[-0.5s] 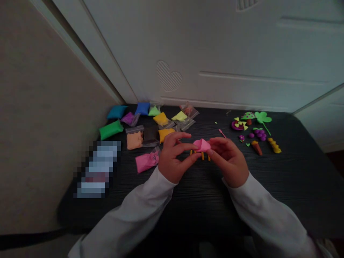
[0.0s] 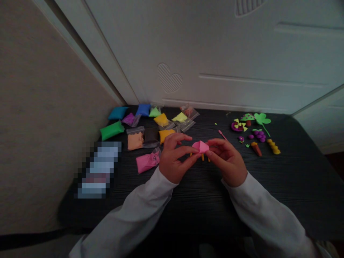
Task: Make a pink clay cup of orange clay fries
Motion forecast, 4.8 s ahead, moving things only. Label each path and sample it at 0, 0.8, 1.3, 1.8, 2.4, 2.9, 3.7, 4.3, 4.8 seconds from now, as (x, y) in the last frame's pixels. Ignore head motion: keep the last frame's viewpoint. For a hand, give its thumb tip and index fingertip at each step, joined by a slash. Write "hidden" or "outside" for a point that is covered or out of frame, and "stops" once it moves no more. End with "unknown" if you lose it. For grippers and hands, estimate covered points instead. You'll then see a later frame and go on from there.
right hand: (207, 153)/(209, 143) (207, 153)/(210, 141) (205, 151)/(207, 143) (205, 151)/(206, 142) (205, 153)/(208, 143) (205, 153)/(208, 142) (204, 154)/(206, 143) (209, 148)/(204, 148) (206, 153)/(204, 146)

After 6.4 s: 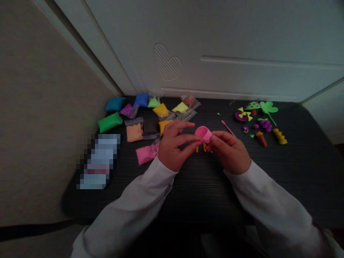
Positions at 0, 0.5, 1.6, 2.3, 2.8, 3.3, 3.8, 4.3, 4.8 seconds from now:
right hand: (212, 139)/(208, 135) (210, 138)/(208, 135) (210, 140)/(207, 136) (210, 142)/(207, 136) (208, 143)/(206, 137) (207, 145)/(205, 137) stops

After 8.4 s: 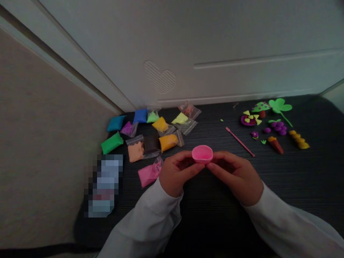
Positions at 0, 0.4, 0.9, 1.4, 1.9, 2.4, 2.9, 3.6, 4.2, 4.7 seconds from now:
pink clay cup: (203, 154) (203, 156) (206, 155) (204, 155) (203, 167) (208, 166) (207, 159) (208, 160) stops
left hand: (204, 167)/(202, 157) (204, 167)/(204, 156) (200, 168)/(201, 156) (199, 167)/(200, 158) (195, 171)/(201, 163) (200, 183)/(201, 160) (200, 168)/(206, 157) (203, 170)/(209, 159) (205, 172)/(209, 159) (206, 171)/(212, 159)
right hand: (208, 167)/(204, 160) (208, 167)/(205, 159) (210, 168)/(207, 159) (210, 170)/(206, 163) (210, 180)/(206, 172) (213, 178)/(208, 169) (216, 177)/(210, 165) (213, 170)/(208, 163) (214, 170)/(210, 165) (213, 166)/(211, 165)

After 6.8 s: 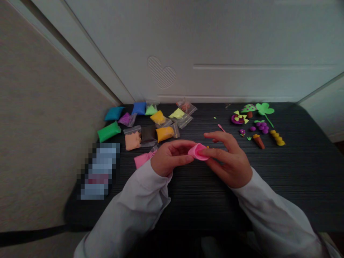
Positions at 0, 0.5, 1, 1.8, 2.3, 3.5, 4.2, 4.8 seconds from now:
pink clay cup: (198, 152) (201, 158) (202, 160) (199, 160) (199, 158) (200, 155) (201, 155) (200, 157)
left hand: (195, 160)/(197, 146) (196, 166)/(198, 150) (200, 169)/(200, 154) (195, 154)/(196, 149) (196, 154)/(197, 150) (195, 151)/(196, 148) (198, 158)/(197, 147) (198, 162)/(199, 152)
right hand: (208, 159)/(198, 155) (207, 155)/(205, 143) (205, 159)/(203, 155) (206, 158)/(199, 155) (205, 155)/(200, 152) (205, 153)/(202, 149) (209, 153)/(203, 150) (208, 158)/(197, 154)

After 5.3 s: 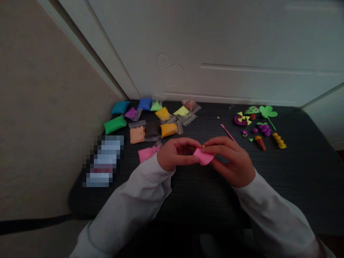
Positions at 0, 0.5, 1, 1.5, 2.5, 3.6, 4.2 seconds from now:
left hand: (199, 163)/(202, 151) (200, 161)/(201, 147) (202, 160)/(202, 148) (199, 156)/(199, 144) (199, 147)/(198, 152) stops
right hand: (210, 159)/(202, 153) (208, 156)/(204, 150) (209, 157)/(204, 151) (209, 156)/(204, 149) (202, 159)/(202, 151) (204, 153)/(199, 147) (203, 156)/(198, 150)

